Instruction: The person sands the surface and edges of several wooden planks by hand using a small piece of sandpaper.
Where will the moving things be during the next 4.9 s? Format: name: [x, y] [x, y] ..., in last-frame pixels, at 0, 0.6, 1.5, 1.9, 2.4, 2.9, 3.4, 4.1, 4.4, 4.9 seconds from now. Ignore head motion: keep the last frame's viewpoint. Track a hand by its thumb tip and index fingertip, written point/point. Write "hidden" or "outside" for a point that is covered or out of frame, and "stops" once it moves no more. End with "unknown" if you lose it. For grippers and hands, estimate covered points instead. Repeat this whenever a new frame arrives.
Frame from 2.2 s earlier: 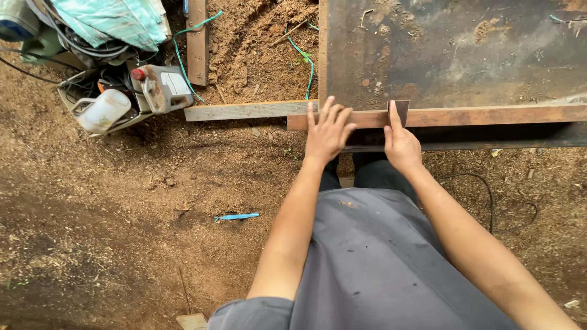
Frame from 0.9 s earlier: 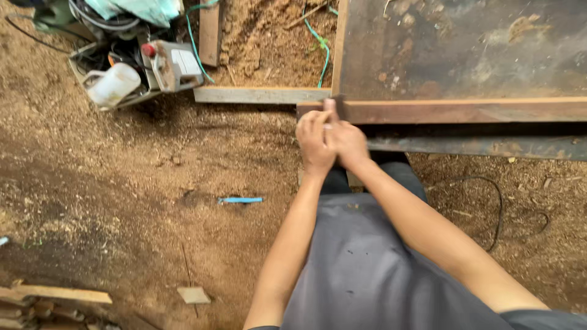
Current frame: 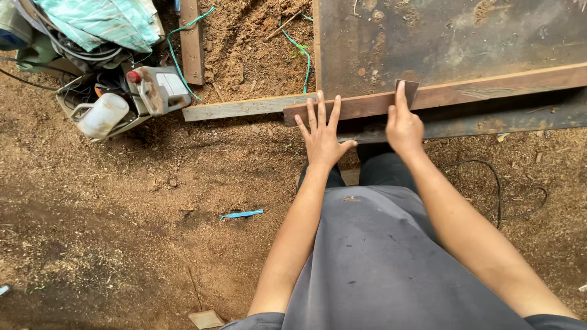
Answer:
long narrow reddish-brown plank: [449, 93] [468, 93] [436, 82] [453, 83] [451, 84] [453, 93] [431, 92] [435, 92] [439, 92] [433, 95]
small dark sandpaper piece: [407, 93] [408, 102] [415, 68] [386, 81] [425, 79] [445, 91] [483, 82] [555, 73] [541, 81] [524, 80]
left hand: [354, 147]/[337, 97] [372, 126]/[374, 90] [368, 111]/[356, 86] [373, 92]/[369, 61] [409, 104]/[413, 78] [417, 114]/[419, 86] [455, 96]/[467, 70] [485, 98]/[483, 75] [491, 101]/[494, 75] [487, 103]/[489, 80]
right hand: [391, 108]/[403, 81] [392, 117]/[408, 90] [402, 88]/[413, 56] [382, 104]/[380, 77] [422, 102]/[423, 72] [437, 110]/[445, 79] [470, 105]/[483, 70] [541, 93]/[553, 63] [532, 98]/[547, 68] [518, 101]/[521, 71]

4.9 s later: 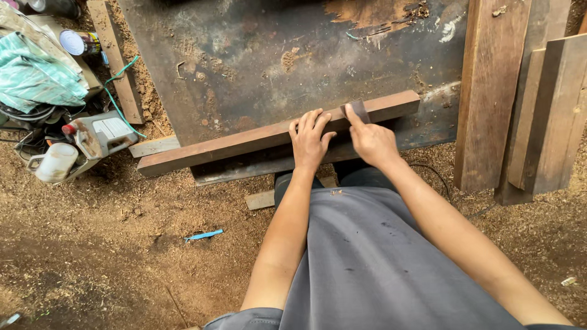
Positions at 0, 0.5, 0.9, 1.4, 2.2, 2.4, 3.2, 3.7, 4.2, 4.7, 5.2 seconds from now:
long narrow reddish-brown plank: [280, 134] [280, 146] [282, 146] [281, 148] [280, 145] [274, 147] [280, 142] [282, 140] [289, 139] [285, 144] [278, 141]
small dark sandpaper piece: [357, 113] [367, 124] [344, 134] [353, 130] [321, 134] [342, 125] [280, 137] [274, 136] [270, 131] [273, 137] [230, 144]
left hand: [333, 135]/[327, 116] [330, 149]/[326, 125] [325, 148]/[329, 124] [325, 149]/[327, 126] [317, 167]/[296, 127] [300, 166]/[276, 134] [277, 172]/[259, 139] [268, 172]/[258, 141] [259, 166]/[247, 138] [252, 164]/[240, 146] [219, 172]/[213, 158]
right hand: [355, 131]/[353, 105] [365, 142]/[364, 117] [343, 151]/[340, 125] [350, 148]/[352, 120] [326, 152]/[313, 130] [344, 143]/[334, 119] [289, 156]/[272, 132] [282, 155]/[277, 135] [262, 144]/[274, 145] [262, 145]/[266, 138] [223, 148]/[224, 137]

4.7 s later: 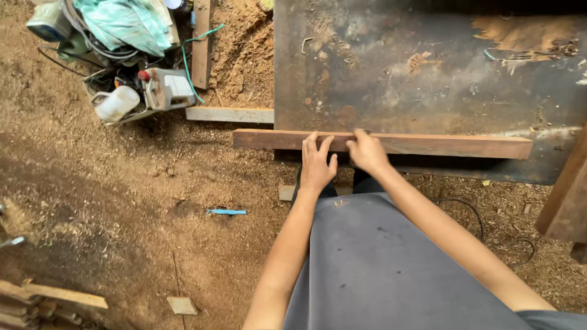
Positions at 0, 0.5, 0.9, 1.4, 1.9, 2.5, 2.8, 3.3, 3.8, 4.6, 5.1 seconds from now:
long narrow reddish-brown plank: [382, 143] [382, 138] [380, 141] [384, 148] [398, 145] [391, 138] [376, 140] [382, 137] [392, 143] [376, 142] [369, 137]
small dark sandpaper piece: [363, 134] [318, 130] [315, 127] [277, 135] [320, 131] [363, 132] [382, 133] [416, 131] [444, 135] [426, 133] [478, 129]
left hand: [336, 155]/[331, 134] [300, 156]/[300, 139] [282, 152]/[283, 137] [266, 146]/[269, 129] [297, 166]/[301, 130] [338, 162]/[334, 125] [351, 166]/[348, 129] [364, 169]/[358, 128] [366, 172]/[365, 132] [382, 163]/[382, 130] [427, 153]/[432, 123]
right hand: [349, 139]/[354, 133] [309, 132]/[314, 122] [304, 133]/[309, 124] [275, 144]/[279, 134] [313, 136]/[319, 126] [355, 139]/[358, 129] [371, 139]/[375, 129] [404, 134]/[409, 127] [432, 139]/[437, 135] [414, 141]/[420, 134] [464, 138]/[468, 135]

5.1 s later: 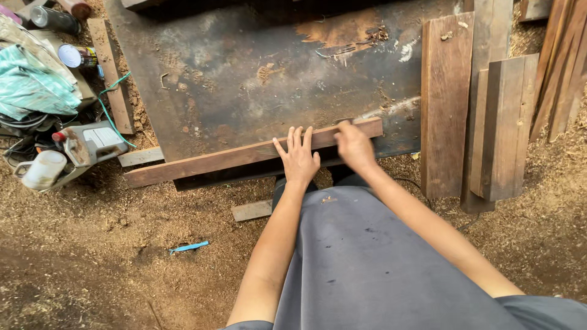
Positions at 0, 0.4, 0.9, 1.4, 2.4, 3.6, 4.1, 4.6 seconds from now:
long narrow reddish-brown plank: [257, 153] [258, 156] [262, 147] [262, 154] [239, 156] [232, 154] [242, 155] [243, 153]
small dark sandpaper piece: [345, 125] [371, 123] [384, 115] [390, 120] [357, 134] [344, 125] stops
left hand: [315, 155]/[308, 128] [340, 144]/[345, 121] [352, 139]/[355, 114] [345, 145]/[351, 122] [340, 150]/[337, 124] [340, 132]/[338, 120] [346, 130]/[340, 116] [336, 130]/[339, 114]
right hand: [336, 135]/[339, 131] [363, 135]/[365, 128] [377, 125]/[380, 120] [385, 131]/[387, 126] [354, 136]/[356, 128] [351, 119]/[343, 104] [354, 123]/[348, 101] [348, 123]/[344, 97]

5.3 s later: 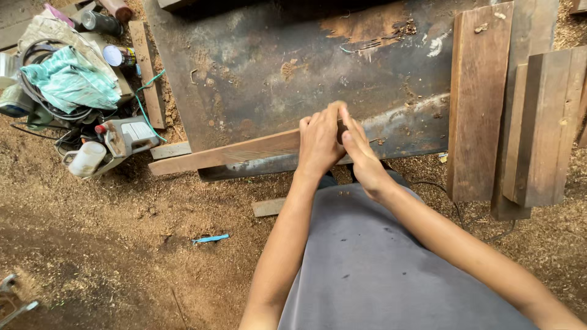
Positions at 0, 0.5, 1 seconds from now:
small dark sandpaper piece: [341, 131] [353, 137] [379, 128]
left hand: [340, 134]/[341, 103] [325, 159]/[317, 123] [330, 147]/[332, 128]
right hand: [349, 132]/[346, 110] [340, 138]/[338, 120] [360, 134]/[364, 114]

